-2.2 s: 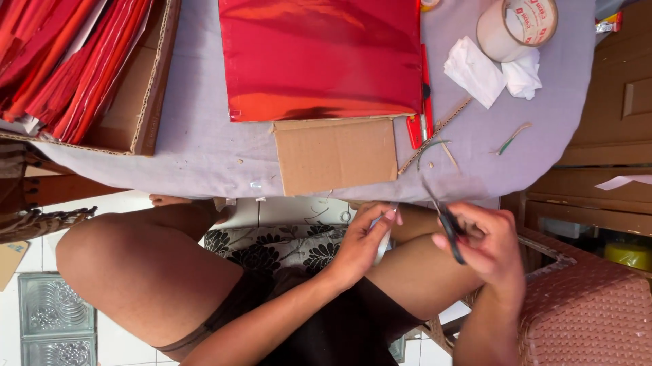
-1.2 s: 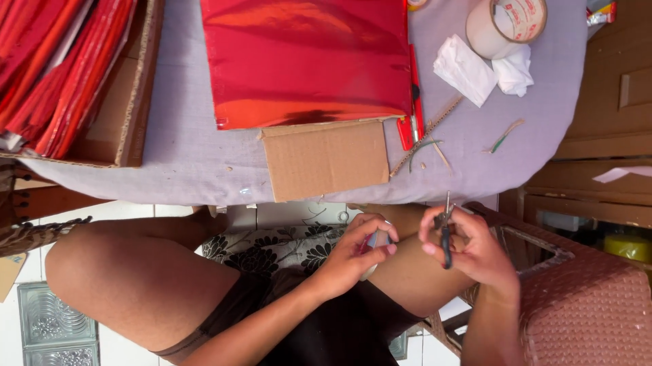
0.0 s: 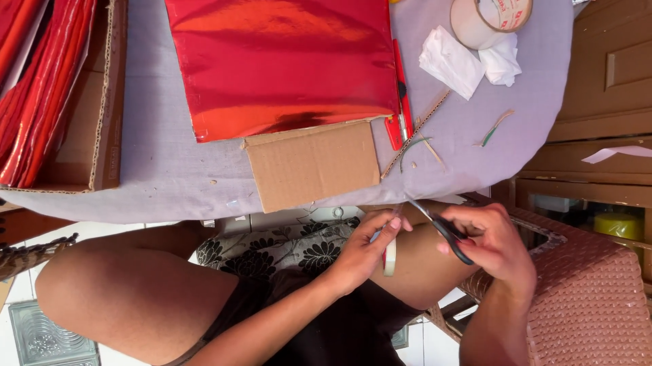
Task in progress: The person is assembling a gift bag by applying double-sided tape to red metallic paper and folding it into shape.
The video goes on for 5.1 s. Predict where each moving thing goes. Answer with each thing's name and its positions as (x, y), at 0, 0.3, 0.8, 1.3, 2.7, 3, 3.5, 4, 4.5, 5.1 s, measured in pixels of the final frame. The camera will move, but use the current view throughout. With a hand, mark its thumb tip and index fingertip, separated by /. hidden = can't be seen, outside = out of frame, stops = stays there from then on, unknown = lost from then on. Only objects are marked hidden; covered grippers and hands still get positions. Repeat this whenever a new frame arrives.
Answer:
black and pink scissors: (442, 228) (438, 231) (436, 238) (417, 236) (380, 237) (379, 236) (392, 236) (455, 205) (460, 228) (464, 229)
narrow tan tape roll: (388, 254) (388, 255) (372, 260) (377, 268) (335, 261) (330, 259) (347, 267) (413, 251) (408, 250) (405, 252)
left hand: (398, 221)/(410, 226) (399, 223)/(411, 239) (390, 231)/(399, 239) (401, 271)/(401, 251) (347, 225)/(361, 234) (343, 224)/(356, 233) (373, 251)/(376, 242) (424, 228)/(424, 220) (417, 220)/(426, 221) (409, 223)/(421, 230)
right hand: (438, 253)/(446, 244) (448, 254)/(444, 250) (436, 260)/(437, 254) (393, 245)/(398, 231) (387, 258)/(404, 248) (383, 258)/(403, 250) (376, 239)/(380, 223) (433, 196)/(445, 194) (455, 255)/(461, 245) (470, 252)/(462, 245)

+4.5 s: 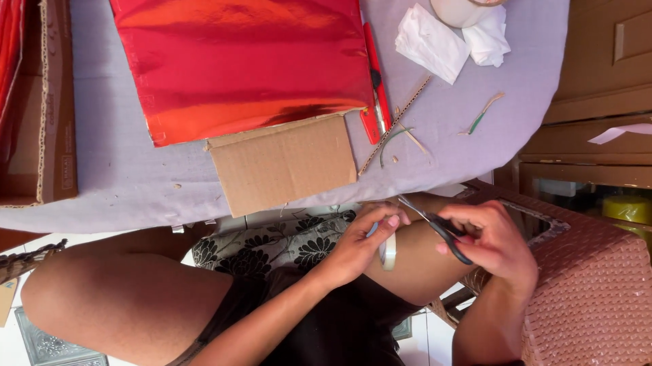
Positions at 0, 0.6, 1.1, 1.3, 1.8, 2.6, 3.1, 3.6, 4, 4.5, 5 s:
black and pink scissors: (438, 226) (446, 225) (428, 221) (426, 222) (425, 230) (411, 144) (442, 80) (473, 89) (463, 83) stops
narrow tan tape roll: (387, 249) (386, 251) (383, 252) (384, 252) (373, 259) (87, 198) (276, 140) (431, 81) (414, 60) (410, 66) (410, 66)
left hand: (398, 217)/(409, 217) (392, 220)/(405, 226) (392, 217)/(402, 225) (393, 218)/(402, 226) (389, 231)/(393, 232) (164, 213)/(46, 159) (303, 181)/(285, 94) (410, 120)/(467, 50) (393, 114)/(459, 79) (388, 137)/(426, 99) (357, 198)/(371, 186)
right hand: (437, 253)/(445, 241) (456, 248)/(449, 240) (432, 243)/(437, 234) (428, 244)/(432, 234) (428, 249)/(435, 241) (416, 158)/(418, 125) (444, 104)/(454, 96) (471, 115)/(477, 101) (421, 179)/(420, 169) (397, 189)/(396, 176) (406, 225)/(407, 221)

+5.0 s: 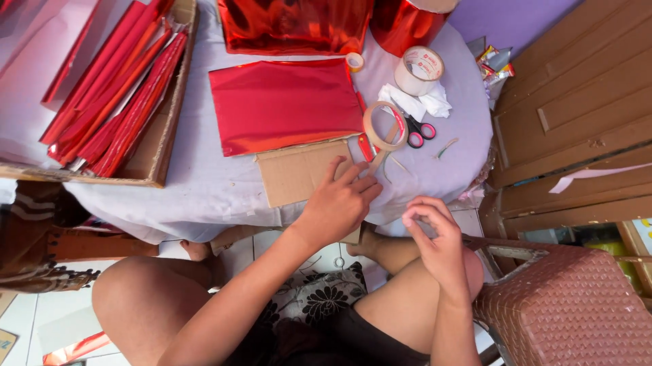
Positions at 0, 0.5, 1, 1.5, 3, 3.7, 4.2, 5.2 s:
flat red foil-covered panel: (286, 105) (286, 105) (290, 96) (316, 71) (318, 232) (317, 254) (326, 248) (330, 272)
left hand: (366, 197)/(375, 189) (251, 115)/(217, 89) (251, 104)/(246, 91) (286, 157)/(281, 137) (295, 204)/(303, 199) (304, 216)/(301, 216) (308, 227)/(306, 223) (330, 256)/(343, 231)
right hand: (403, 218)/(404, 214) (358, 135)/(371, 103) (362, 127)/(383, 91) (381, 142)/(461, 107) (347, 210)/(349, 197) (323, 216)/(333, 198) (331, 222)/(333, 202) (337, 258)/(329, 238)

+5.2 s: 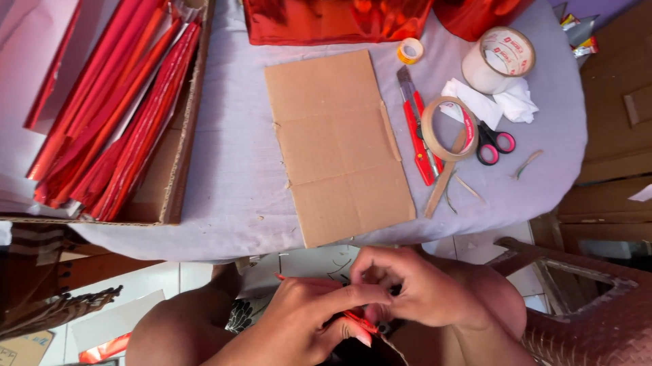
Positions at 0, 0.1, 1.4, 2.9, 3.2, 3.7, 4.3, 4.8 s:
flat red foil-covered panel: (362, 333) (374, 331) (390, 309) (373, 319) (371, 321) (366, 321) (372, 323) (371, 312)
left hand: (367, 331)/(383, 301) (370, 318)/(376, 304) (362, 276)/(360, 268) (358, 298)/(355, 289) (360, 306)/(365, 277) (342, 291)/(345, 281) (351, 281)/(348, 277) (342, 273)/(343, 264)
right hand: (369, 311)/(361, 290) (387, 285)/(381, 274) (447, 274)/(448, 263) (375, 277)/(375, 271) (372, 298)/(370, 288) (428, 232)/(420, 222) (426, 237)/(422, 226) (458, 276)/(457, 272)

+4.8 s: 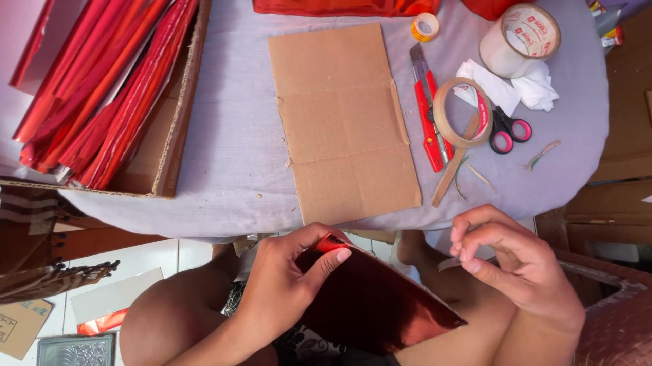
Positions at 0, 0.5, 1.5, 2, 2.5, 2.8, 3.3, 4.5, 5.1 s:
flat red foil-covered panel: (372, 297) (367, 301) (376, 302) (371, 332) (362, 306) (365, 308) (362, 300) (354, 311) (349, 307)
left hand: (345, 255)/(346, 247) (347, 257)/(348, 248) (362, 295)/(359, 286) (369, 318)/(373, 288) (335, 272)/(333, 259) (343, 276)/(341, 267) (340, 270)/(341, 263) (341, 290)/(342, 279) (336, 271)/(348, 261)
right hand: (465, 268)/(464, 262) (383, 265)/(389, 250) (373, 280)/(374, 274) (359, 298)/(352, 272) (415, 229)/(417, 213) (409, 221)/(411, 212) (414, 227)/(415, 213) (411, 231)/(412, 218) (397, 260)/(398, 248)

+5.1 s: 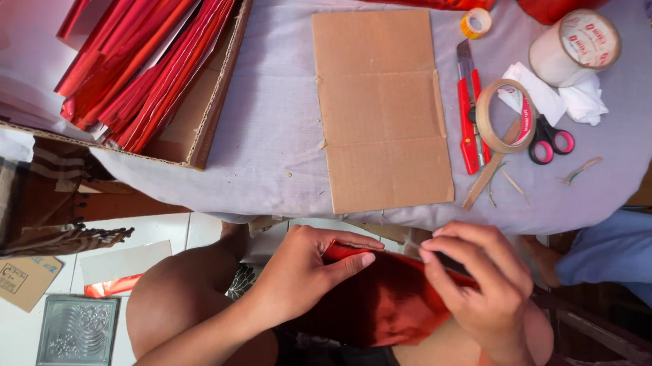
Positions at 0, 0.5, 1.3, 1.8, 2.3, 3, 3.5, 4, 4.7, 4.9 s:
flat red foil-covered panel: (377, 297) (361, 307) (368, 306) (384, 309) (379, 298) (396, 328) (371, 295) (381, 300) (333, 325) (332, 321)
left hand: (366, 260)/(377, 252) (359, 259)/(373, 247) (359, 263)/(373, 253) (372, 299)/(387, 282) (373, 305)/(386, 293) (369, 326)/(393, 318) (350, 270)/(354, 228) (347, 277)/(334, 278) (331, 292)/(323, 288) (319, 282)/(314, 283)
right hand: (428, 256)/(431, 243) (403, 253)/(400, 245) (406, 274)/(402, 249) (412, 287)/(416, 254) (402, 288)/(404, 262) (395, 305)/(378, 274) (421, 280)/(417, 263) (420, 302)/(409, 280) (411, 235)/(406, 222) (358, 226)/(350, 211)

